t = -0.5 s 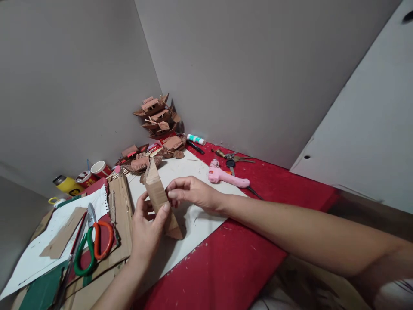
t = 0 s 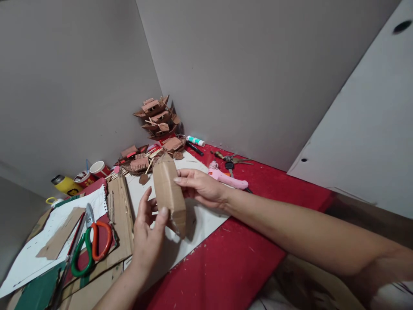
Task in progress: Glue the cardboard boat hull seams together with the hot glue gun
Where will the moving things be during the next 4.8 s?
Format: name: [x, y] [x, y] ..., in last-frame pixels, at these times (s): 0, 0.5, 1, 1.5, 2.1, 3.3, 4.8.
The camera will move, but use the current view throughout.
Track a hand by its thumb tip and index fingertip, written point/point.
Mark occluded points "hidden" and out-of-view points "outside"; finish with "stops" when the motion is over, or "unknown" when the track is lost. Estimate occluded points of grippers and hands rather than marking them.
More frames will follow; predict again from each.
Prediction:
cardboard boat hull: [169, 194] [164, 193] [178, 233] [191, 246] [193, 252] [192, 240] [197, 257]
left hand: [166, 207]/[152, 188] [133, 199]/[129, 195] [152, 200]/[149, 196] [166, 206]/[167, 204] [167, 208]/[169, 211] [157, 203]/[154, 195] [171, 209]/[172, 202]
right hand: [173, 181]/[169, 182] [180, 203]/[173, 207] [181, 206]/[172, 209] [174, 202]/[172, 206] [176, 208]/[176, 212] [173, 197]/[173, 201] [170, 199]/[177, 207]

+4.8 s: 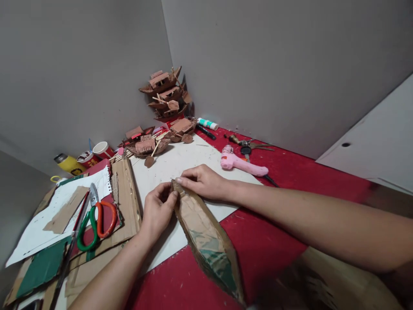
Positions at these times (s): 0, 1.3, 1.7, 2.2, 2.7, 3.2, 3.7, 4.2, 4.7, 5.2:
cardboard boat hull: [206, 241] [201, 255] [201, 258] [203, 254] [199, 240] [198, 237] [198, 238] [192, 223] [193, 217] [198, 218]
left hand: [179, 192]/[179, 185] [179, 190]/[179, 187] [181, 192]/[179, 189] [180, 190]/[178, 187] [175, 185]/[172, 181] [179, 188]/[177, 186] [176, 190]/[174, 186] [167, 180]/[163, 174] [155, 181]/[150, 174] [161, 186]/[161, 183]
right hand: [178, 181]/[185, 190] [182, 192]/[184, 196] [183, 194]/[186, 198] [184, 195]/[189, 199] [186, 196]/[188, 199] [186, 191]/[189, 195] [185, 194]/[187, 198] [187, 182]/[184, 185] [188, 171]/[181, 170] [183, 178]/[195, 187]

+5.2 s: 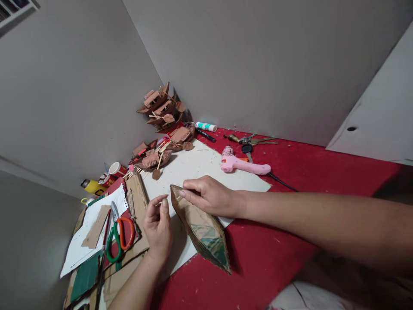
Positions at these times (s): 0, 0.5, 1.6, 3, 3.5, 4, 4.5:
cardboard boat hull: [201, 228] [203, 230] [203, 230] [210, 250] [211, 253] [206, 244] [208, 244]
left hand: [165, 202]/[166, 199] [160, 199]/[168, 191] [160, 198]/[165, 192] [180, 201]/[180, 200] [181, 199]/[184, 198] [173, 197]/[173, 200] [171, 197]/[171, 191]
right hand: [181, 193]/[193, 200] [180, 215]/[179, 209] [181, 200]/[186, 201] [184, 197]/[186, 200] [185, 200]/[186, 203] [184, 205]/[181, 203] [187, 206]/[185, 210]

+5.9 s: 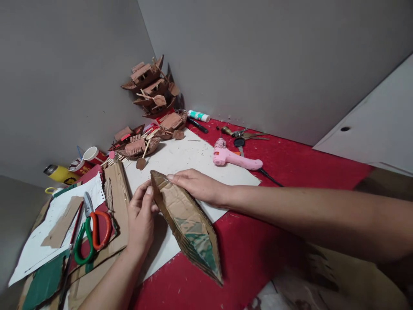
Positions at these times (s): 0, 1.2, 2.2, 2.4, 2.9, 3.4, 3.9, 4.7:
cardboard boat hull: [187, 226] [192, 248] [179, 235] [182, 239] [176, 237] [178, 242] [183, 239] [193, 233]
left hand: [154, 189]/[154, 182] [168, 199]/[173, 196] unknown
right hand: [166, 179]/[169, 196] [174, 194]/[177, 199] [171, 183]/[172, 181] [170, 185]/[172, 185] [170, 190]/[171, 191] [166, 191]/[166, 193] [167, 174]/[171, 184] [168, 169]/[167, 169]

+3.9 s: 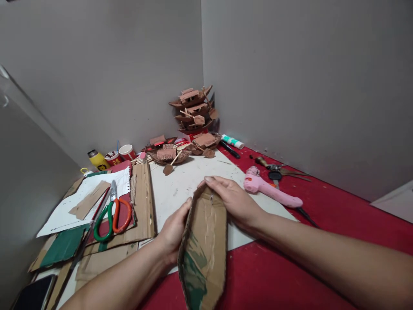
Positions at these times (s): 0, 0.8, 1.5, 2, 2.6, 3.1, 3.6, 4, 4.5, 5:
cardboard boat hull: [204, 246] [216, 243] [216, 241] [216, 241] [216, 241] [216, 241] [216, 241] [216, 241] [221, 250] [229, 260]
flat brown cardboard scrap: [90, 200] [90, 200] [90, 200] [91, 193] [81, 197] [64, 188] [115, 176] [75, 196] [80, 205] [80, 205]
left hand: [195, 198]/[208, 203] [188, 198]/[187, 194] [84, 187]/[85, 191] [90, 200]/[86, 197] [80, 208]/[77, 202] [67, 199]/[62, 195] [115, 185]/[114, 187] [74, 196]/[67, 190] [198, 199]/[194, 194] [208, 205]/[203, 201]
right hand: [202, 178]/[201, 189] [202, 175]/[198, 176] [204, 173]/[199, 173] [204, 174]/[199, 174] [201, 177]/[196, 176] [202, 178]/[197, 178] [205, 174]/[200, 175] [205, 171]/[200, 173] [203, 196]/[200, 194] [204, 203]/[203, 205]

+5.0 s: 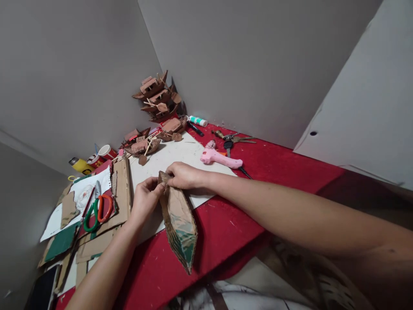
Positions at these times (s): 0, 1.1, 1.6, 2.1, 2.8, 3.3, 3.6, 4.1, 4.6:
cardboard boat hull: [179, 220] [181, 224] [187, 224] [182, 218] [180, 231] [183, 231] [171, 217] [171, 221] [165, 207]
left hand: [167, 185]/[166, 182] [163, 184]/[164, 189] [164, 186]/[164, 191] [165, 181]/[164, 182] [168, 185]/[169, 188] [166, 186]/[168, 191] [165, 184]/[166, 180] [164, 185]/[167, 182] [155, 181]/[155, 172]
right hand: [168, 183]/[169, 185] [166, 181]/[168, 186] [167, 182]/[170, 187] [164, 178]/[163, 179] [168, 181]/[164, 183] [167, 183]/[164, 185] [167, 174]/[161, 174] [167, 179]/[165, 181] [163, 177]/[157, 167]

